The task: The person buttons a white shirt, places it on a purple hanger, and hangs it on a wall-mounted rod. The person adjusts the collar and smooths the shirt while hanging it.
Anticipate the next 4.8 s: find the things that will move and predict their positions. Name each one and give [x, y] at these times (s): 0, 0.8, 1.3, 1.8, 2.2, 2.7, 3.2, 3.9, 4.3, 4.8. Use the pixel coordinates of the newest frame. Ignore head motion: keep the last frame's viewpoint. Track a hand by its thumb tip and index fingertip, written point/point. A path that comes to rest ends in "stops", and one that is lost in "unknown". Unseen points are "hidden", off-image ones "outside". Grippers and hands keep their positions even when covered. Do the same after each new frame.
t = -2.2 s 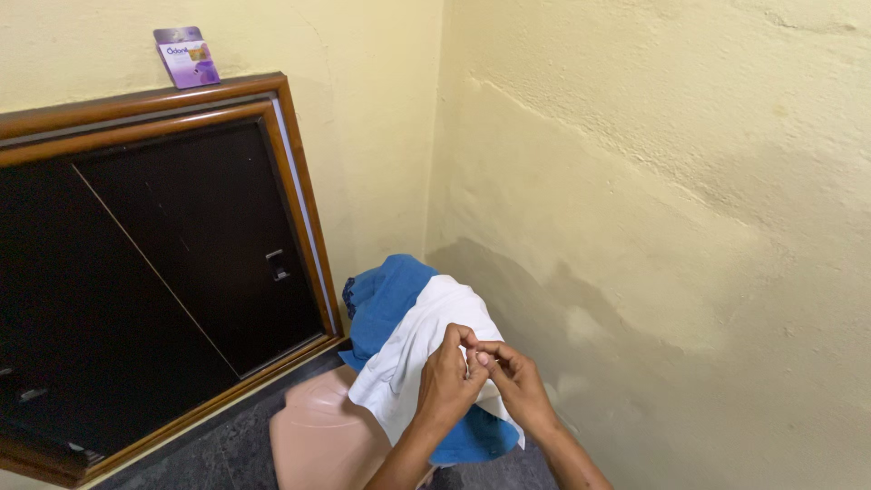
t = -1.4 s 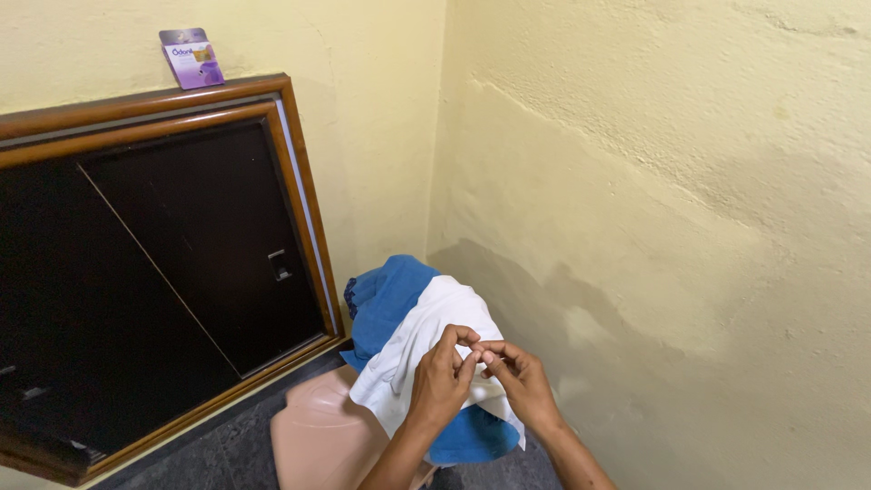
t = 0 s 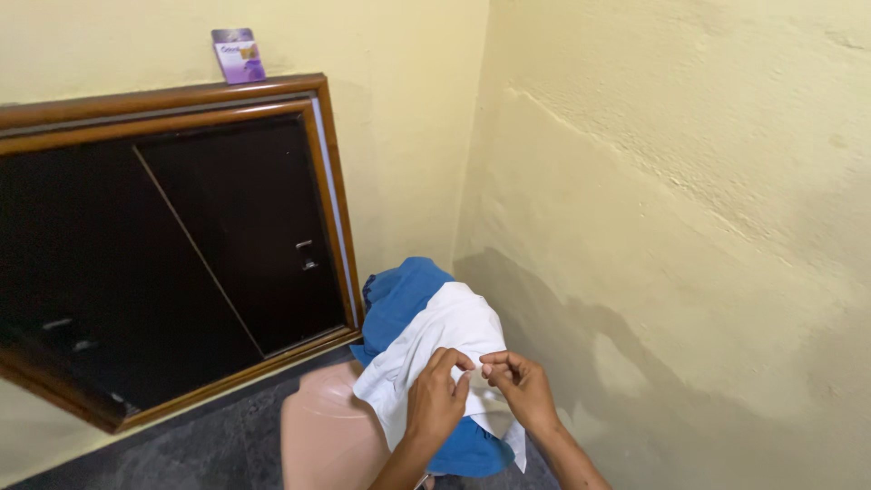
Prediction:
white shirt: [438, 340] [438, 340] [441, 343] [435, 336] [445, 343] [440, 326] [437, 370] [564, 354] [638, 362] [640, 360]
left hand: [468, 378]/[465, 370] [397, 391]/[394, 378] [408, 394]/[382, 395] [395, 373]/[388, 371] [385, 361]/[376, 384] [414, 327]/[402, 345] [455, 312]/[452, 303] [514, 310]/[494, 268] [565, 275]/[554, 252] [617, 278]/[599, 278]
right hand: [486, 368]/[482, 361] [457, 387]/[444, 368] [463, 389]/[448, 362] [460, 386]/[444, 360] [456, 386]/[443, 360] [401, 369]/[425, 325] [469, 330]/[469, 325] [601, 285]/[585, 268] [692, 270]/[690, 258] [718, 254]/[703, 242]

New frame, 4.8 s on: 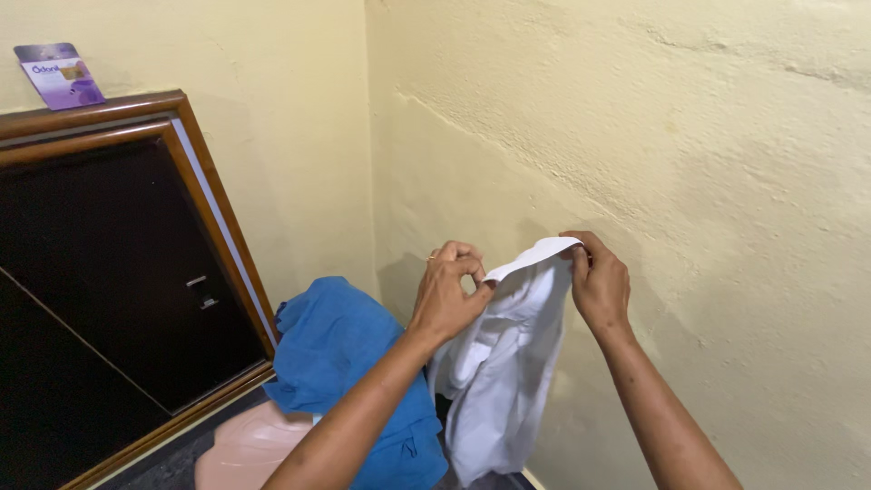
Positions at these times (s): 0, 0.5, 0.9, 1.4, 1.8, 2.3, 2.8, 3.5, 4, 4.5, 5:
white shirt: [506, 357] [504, 354] [484, 368] [484, 366] [478, 355] [500, 334] [509, 354] [520, 338] [534, 338] [548, 344] [559, 326]
left hand: [489, 283]/[474, 285] [504, 293]/[491, 246] [492, 271]/[485, 251] [489, 244]/[495, 237] [472, 249]/[476, 236] [500, 228]/[486, 215] [507, 294]/[492, 265] [487, 341]/[481, 307] [508, 345]/[499, 315] [485, 313]/[479, 313] [509, 309]/[501, 310]
right hand: [577, 247]/[565, 238] [542, 257]/[538, 253] [519, 262]/[515, 247] [519, 281]/[509, 263] [532, 294]/[514, 265] [532, 268]/[548, 270] [550, 256]/[551, 233] [579, 240]/[577, 233] [593, 233]/[592, 226] [636, 233]/[636, 221] [651, 215]/[658, 208]

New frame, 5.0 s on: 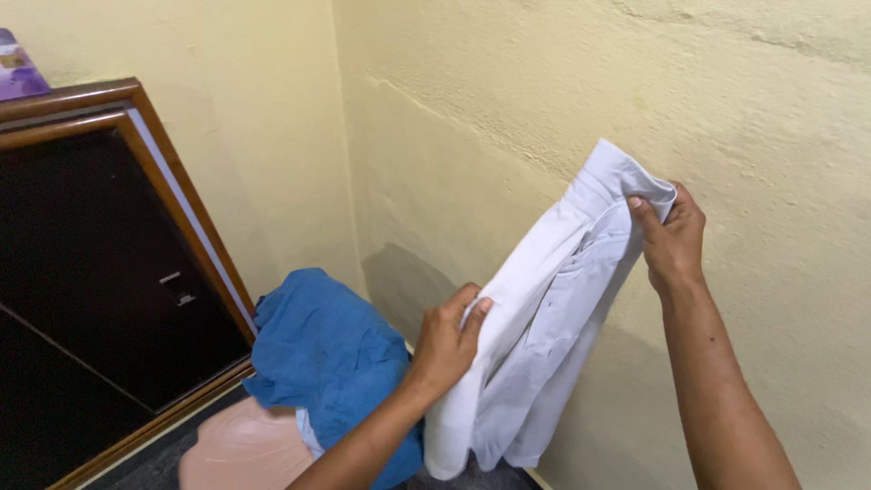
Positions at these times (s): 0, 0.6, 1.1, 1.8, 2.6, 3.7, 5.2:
white shirt: [542, 313] [437, 334] [327, 419] [339, 438] [315, 441] [369, 375] [377, 384]
left hand: [490, 298]/[483, 299] [385, 363]/[391, 345] [228, 465]/[240, 452] [270, 451]/[259, 434] [299, 353]/[279, 349] [297, 307]/[290, 311] [339, 367]/[336, 365]
right hand: [631, 200]/[637, 192] [451, 197]/[454, 190] [311, 286]/[312, 277] [279, 347]/[282, 333] [286, 339]/[303, 324] [407, 302]/[408, 299] [419, 352]/[415, 337]

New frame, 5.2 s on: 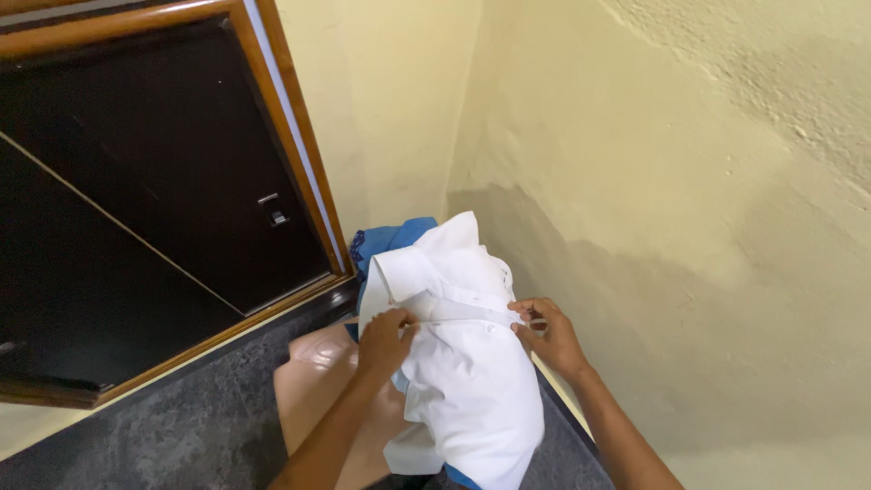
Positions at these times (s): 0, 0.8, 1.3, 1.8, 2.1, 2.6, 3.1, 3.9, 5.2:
white shirt: [460, 354] [466, 339] [467, 346] [459, 350] [456, 350] [461, 348] [463, 337] [472, 336] [476, 338]
left hand: [418, 325]/[414, 321] [422, 289]/[410, 292] [421, 292]/[408, 293] [404, 294]/[398, 287] [410, 285]/[406, 269] [395, 286]/[395, 274] [440, 284]/[440, 267] [522, 305]/[519, 305] [530, 310]/[526, 310]
right hand: [515, 328]/[512, 309] [517, 318]/[521, 303] [542, 308]/[540, 302] [553, 304]/[553, 295] [541, 320]/[541, 313] [547, 324]/[545, 315] [538, 322]/[538, 316] [528, 329]/[524, 331] [532, 322]/[529, 331]

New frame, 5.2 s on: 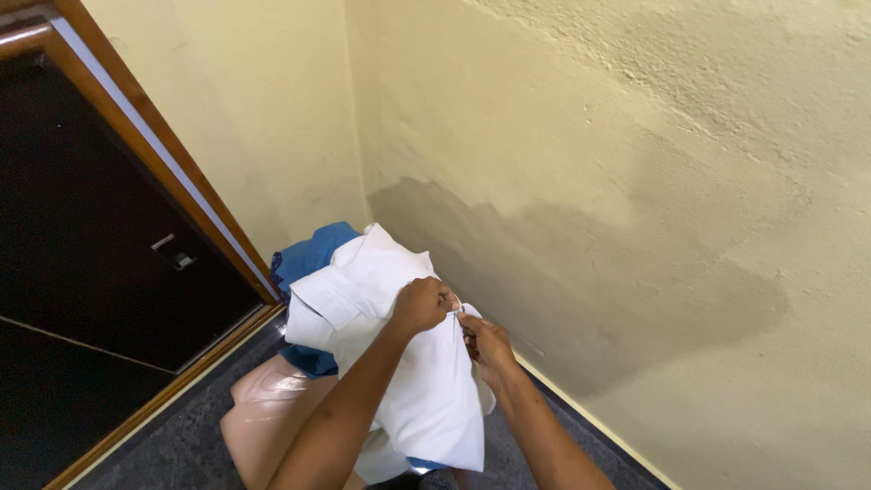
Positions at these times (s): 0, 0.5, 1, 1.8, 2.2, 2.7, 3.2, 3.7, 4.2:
white shirt: [411, 347] [403, 351] [395, 348] [398, 348] [399, 345] [394, 349] [387, 366] [378, 375] [384, 375]
left hand: [456, 305]/[453, 305] [459, 318]/[453, 311] [463, 321]/[460, 311] [464, 318]/[460, 316] [466, 322]/[461, 319] [461, 323]/[461, 319] [344, 336]/[338, 324] [326, 307]/[324, 287] [329, 316]/[328, 293]
right hand: [461, 316]/[460, 326] [466, 316]/[469, 329] [474, 321]/[472, 317] [472, 323]/[476, 320] [473, 325]/[476, 322] [473, 329]/[472, 322] [397, 332]/[396, 324] [383, 323]/[384, 316] [375, 341]/[368, 325]

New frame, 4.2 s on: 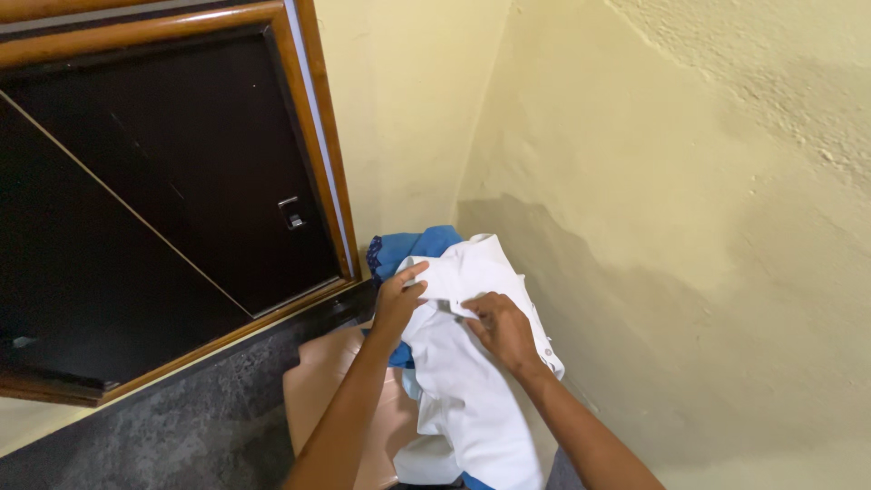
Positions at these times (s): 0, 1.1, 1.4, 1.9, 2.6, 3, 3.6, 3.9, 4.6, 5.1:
white shirt: [468, 357] [465, 361] [459, 368] [466, 374] [512, 357] [512, 357] hidden hidden hidden hidden
left hand: [426, 286]/[428, 265] [401, 334]/[401, 307] [413, 337]/[414, 315] [454, 323]/[460, 311] [825, 310]/[823, 281] outside unknown
right hand: [467, 323]/[465, 306] [468, 322]/[469, 317] [457, 340]/[461, 339] [476, 333]/[470, 325] [833, 304]/[821, 284] outside unknown

